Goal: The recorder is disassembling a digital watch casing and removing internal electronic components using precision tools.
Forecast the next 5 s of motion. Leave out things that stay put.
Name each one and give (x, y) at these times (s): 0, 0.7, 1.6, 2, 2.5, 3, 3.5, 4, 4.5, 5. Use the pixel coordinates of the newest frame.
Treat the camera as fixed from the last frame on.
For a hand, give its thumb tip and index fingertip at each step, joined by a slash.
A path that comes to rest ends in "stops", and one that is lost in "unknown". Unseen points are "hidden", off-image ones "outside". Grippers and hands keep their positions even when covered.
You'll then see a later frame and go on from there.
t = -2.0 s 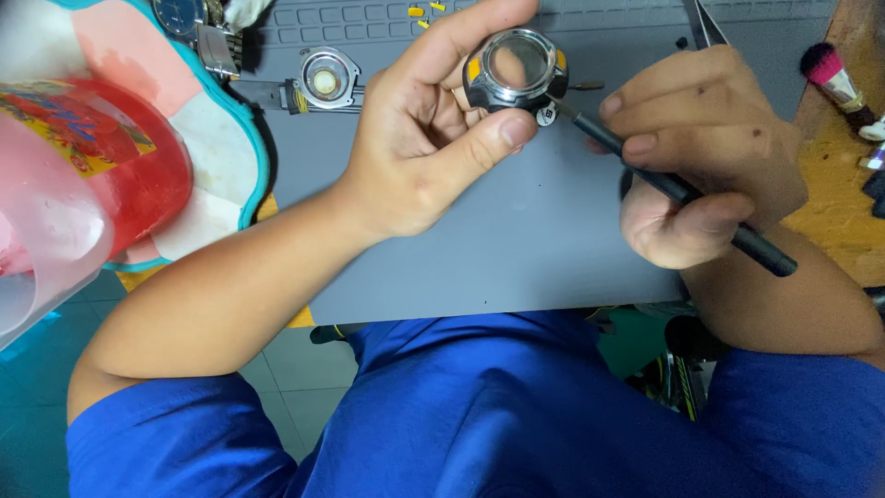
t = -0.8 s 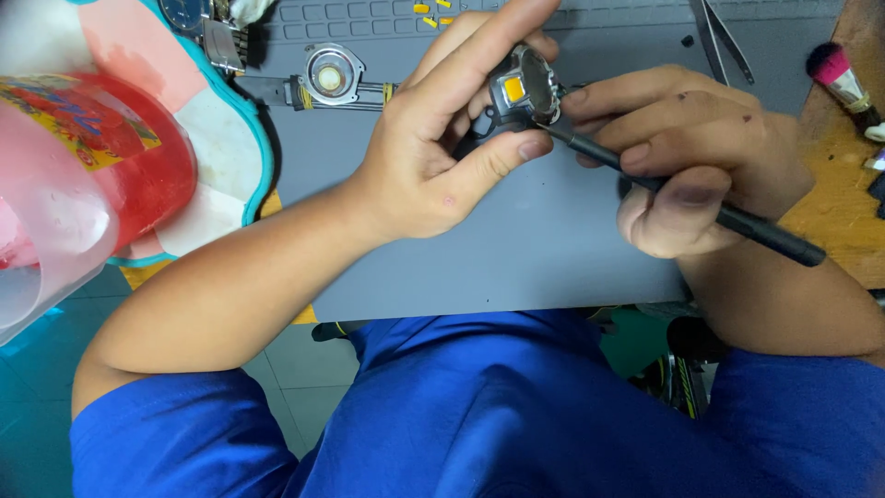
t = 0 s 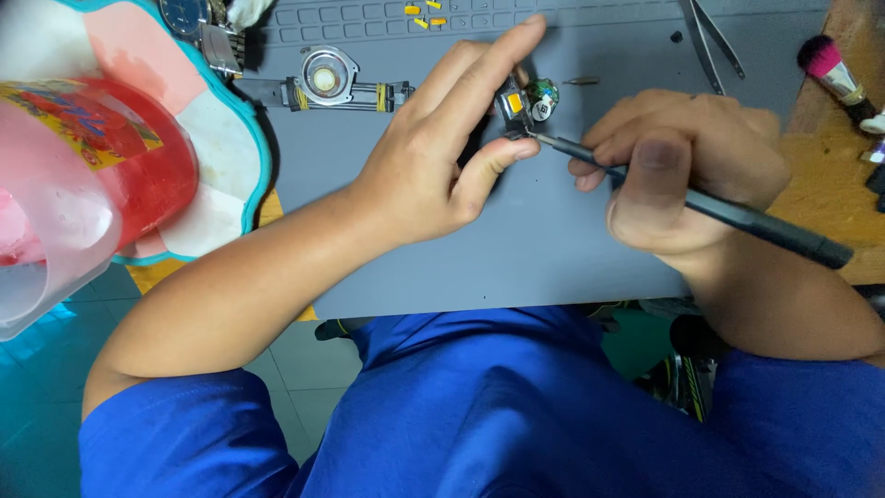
black and silver watch case with orange accents: (514, 107) (507, 93) (462, 105) (470, 114) (471, 107) (472, 101) (477, 119) (459, 138) (463, 132) (467, 106)
dark grey precision screwdriver: (689, 198) (614, 236) (613, 191) (595, 222) (590, 216) (592, 214) (631, 217) (614, 228) (612, 228) (597, 219)
left hand: (529, 143)/(527, 31) (528, 122)/(513, 18) (439, 98)/(525, 49) (465, 91)/(527, 67) (469, 79)/(531, 54) (443, 50)/(524, 50) (475, 129)/(509, 83) (457, 122)/(510, 120) (460, 111)/(517, 94) (464, 84)/(508, 68)
right hand: (650, 130)/(605, 157) (588, 211)/(576, 180) (587, 193)/(587, 157) (560, 209)/(572, 192) (559, 210)/(558, 192) (562, 201)/(555, 185) (623, 217)/(609, 185) (608, 234)/(583, 199) (625, 245)/(584, 201) (561, 205)/(563, 190)

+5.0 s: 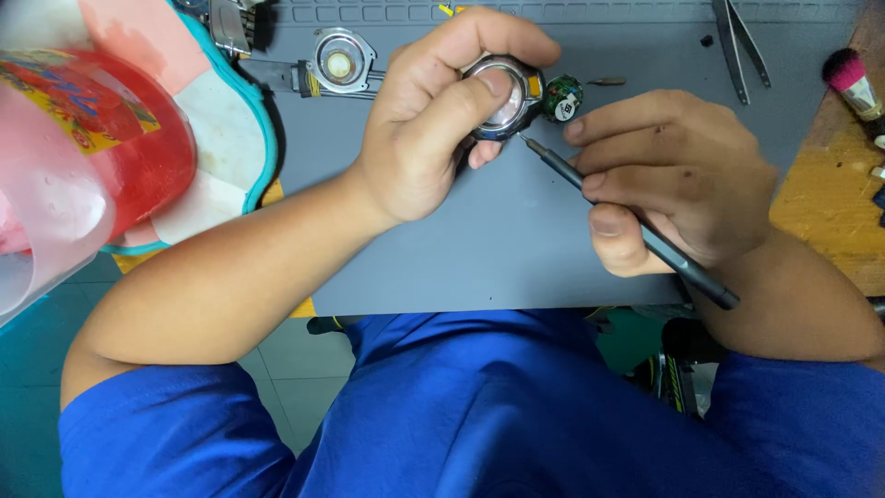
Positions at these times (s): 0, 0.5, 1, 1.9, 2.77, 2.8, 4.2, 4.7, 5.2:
black and silver watch case with orange accents: (503, 97) (504, 94) (507, 81) (518, 109) (500, 89) (501, 88) (531, 41) (554, 85) (556, 82)
dark grey precision screwdriver: (631, 220) (634, 218) (634, 205) (619, 211) (608, 215) (608, 215) (753, 77) (826, 115) (753, 183)
left hand: (504, 74)/(548, 60) (506, 69)/(543, 55) (507, 64)/(545, 27) (515, 69)/(537, 84) (489, 29)/(536, 54) (488, 28)/(536, 53) (549, 101)/outside (583, 131)/(592, 25) (588, 121)/(585, 28)
right hand: (595, 204)/(595, 189) (601, 198)/(595, 191) (595, 170)/(593, 159) (559, 177)/(558, 174) (563, 191)/(559, 173) (564, 191)/(559, 174) (768, 80)/(737, 46) (749, 117)/(707, 76) (681, 164)/(686, 131)

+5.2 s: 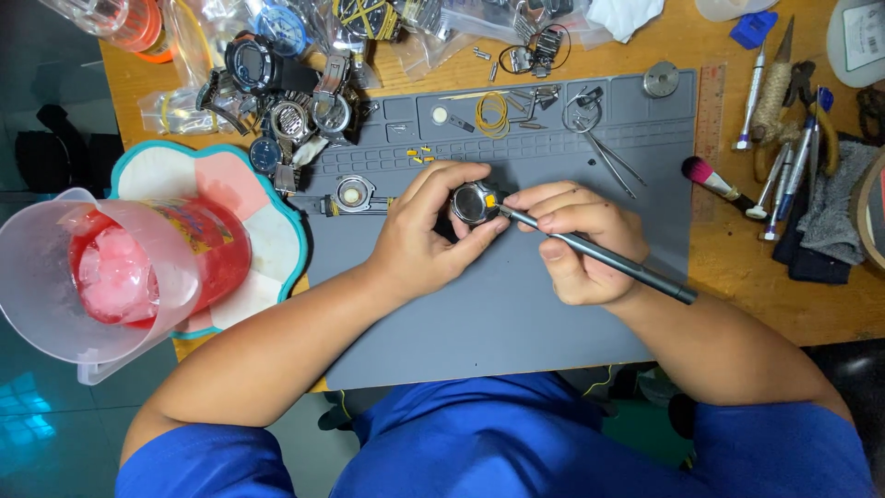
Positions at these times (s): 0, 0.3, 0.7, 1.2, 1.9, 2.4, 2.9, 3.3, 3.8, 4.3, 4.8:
black and silver watch case with orange accents: (476, 202) (476, 202) (477, 203) (475, 209) (471, 209) (469, 211) (471, 213) (473, 215) (472, 216) (472, 219) (486, 234)
dark grey precision screwdriver: (595, 250) (596, 250) (602, 245) (603, 248) (592, 262) (579, 258) (582, 253) (588, 249) (590, 259) (588, 249) (567, 259)
left hand: (502, 223)/(485, 172) (502, 222)/(489, 172) (504, 222)/(492, 173) (498, 228)/(490, 175) (485, 228)/(486, 180) (485, 226)/(489, 185) (485, 226)/(490, 180) (490, 233)/(491, 187) (498, 241)/(489, 188) (494, 242)/(481, 199) (501, 248)/(474, 213)
right hand: (548, 243)/(550, 224) (548, 239)/(549, 225) (548, 232)/(549, 218) (552, 237)/(550, 223) (544, 249)/(540, 234) (533, 248)/(531, 235) (532, 240)/(527, 235) (534, 234)/(531, 231) (539, 246)/(535, 239) (524, 235)/(525, 236) (520, 251)/(497, 252)

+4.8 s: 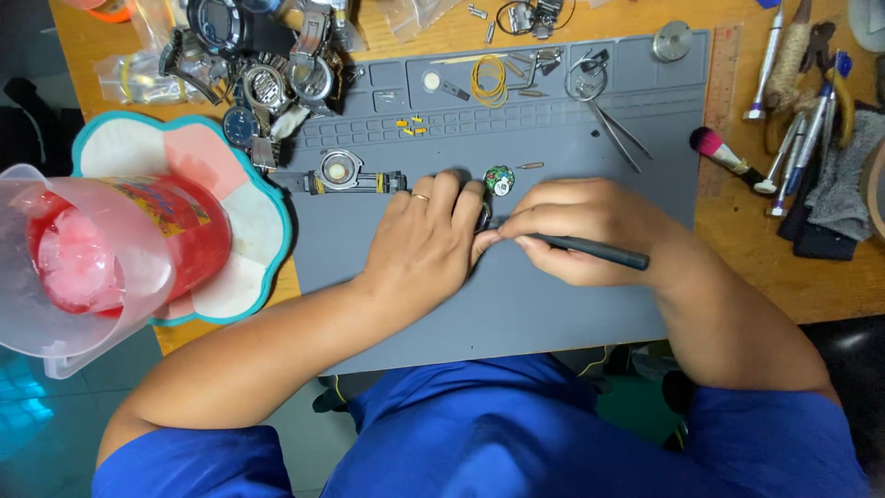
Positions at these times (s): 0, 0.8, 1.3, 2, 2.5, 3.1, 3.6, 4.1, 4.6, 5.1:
black and silver watch case with orange accents: (484, 216) (474, 209) (474, 203) (476, 199) (475, 201) stops
dark grey precision screwdriver: (570, 243) (566, 246) (568, 245) (562, 246) (560, 241) (538, 265) (537, 268) (537, 268) (543, 266) (546, 275)
left hand: (500, 231)/(472, 193) (477, 233)/(458, 184) (477, 222)/(457, 171) (479, 216)/(457, 168) (472, 216)/(456, 169) (475, 219)/(457, 171) (482, 220)/(456, 176) (483, 221)/(458, 175) stops
right hand: (520, 234)/(496, 236) (521, 234)/(516, 230) (531, 234)/(531, 225) (521, 232)/(523, 226) (517, 225)/(518, 226) (506, 246)/(509, 235) (508, 253)/(511, 243) (509, 255)/(513, 244) (514, 249)/(516, 241) (513, 259)/(516, 247)

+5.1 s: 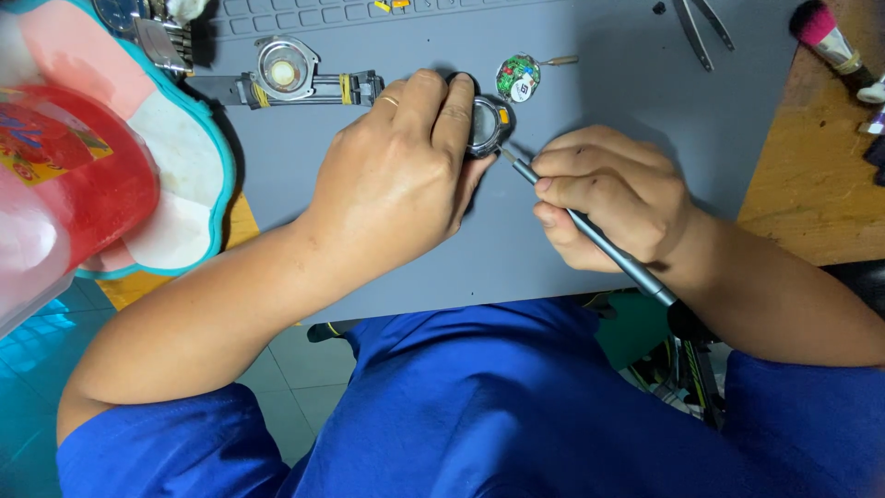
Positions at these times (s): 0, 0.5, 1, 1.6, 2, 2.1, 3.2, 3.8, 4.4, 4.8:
black and silver watch case with orange accents: (488, 125) (485, 130) (486, 131) (483, 129) (481, 128) (481, 128) (482, 146) (471, 144) (474, 128) (473, 133)
dark grey precision screwdriver: (589, 228) (600, 226) (592, 218) (561, 237) (557, 235) (558, 235) (634, 139) (713, 204) (654, 212) (648, 230)
left hand: (492, 153)/(464, 74) (486, 155)/(466, 78) (483, 157)/(466, 82) (483, 161)/(463, 82) (484, 160)/(460, 84) (483, 159)/(459, 83) (495, 164)/(452, 104) (482, 160)/(492, 122) (490, 161)/(480, 147) (486, 177)/(455, 161)
right hand: (542, 206)/(547, 187) (535, 196)/(540, 194) (524, 194)/(539, 198) (517, 222)/(532, 204) (516, 223)/(528, 203) (515, 223)/(528, 203) (526, 178)/(581, 113) (629, 168)/(619, 104) (554, 184)/(562, 142) (561, 203)/(563, 165)

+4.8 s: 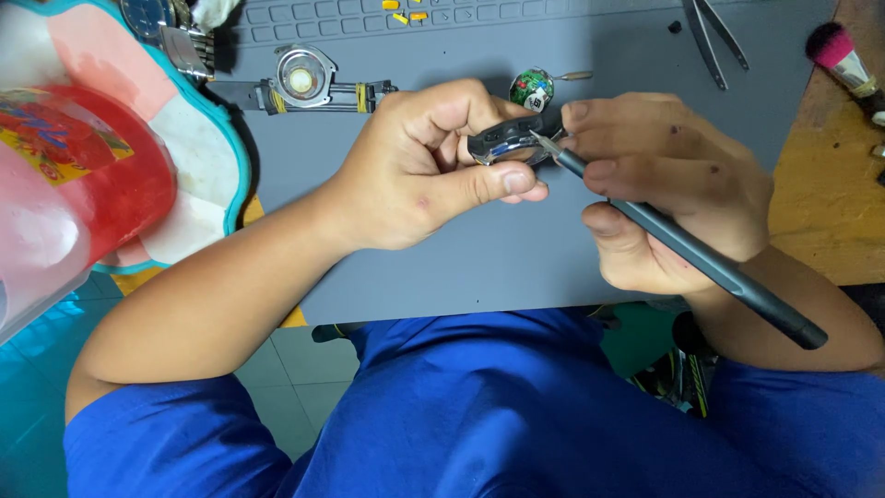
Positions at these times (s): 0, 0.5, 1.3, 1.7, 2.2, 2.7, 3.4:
black and silver watch case with orange accents: (510, 142) (512, 132) (512, 145) (509, 147) (507, 143) (515, 151) (517, 173)
dark grey precision screwdriver: (678, 239) (680, 221) (691, 212) (699, 209) (673, 216) (655, 238) (706, 216)
left hand: (521, 184)/(492, 168) (494, 113)/(497, 148) (500, 116)/(488, 147) (498, 112)/(489, 145) (499, 114)/(487, 144) (509, 128)/(493, 162) (516, 146)/(487, 176)
right hand: (594, 211)/(596, 175) (587, 185)/(591, 155) (571, 171)/(568, 162) (579, 170)/(571, 157) (571, 167)/(565, 167) (558, 174)/(561, 173) (564, 184)/(565, 189)

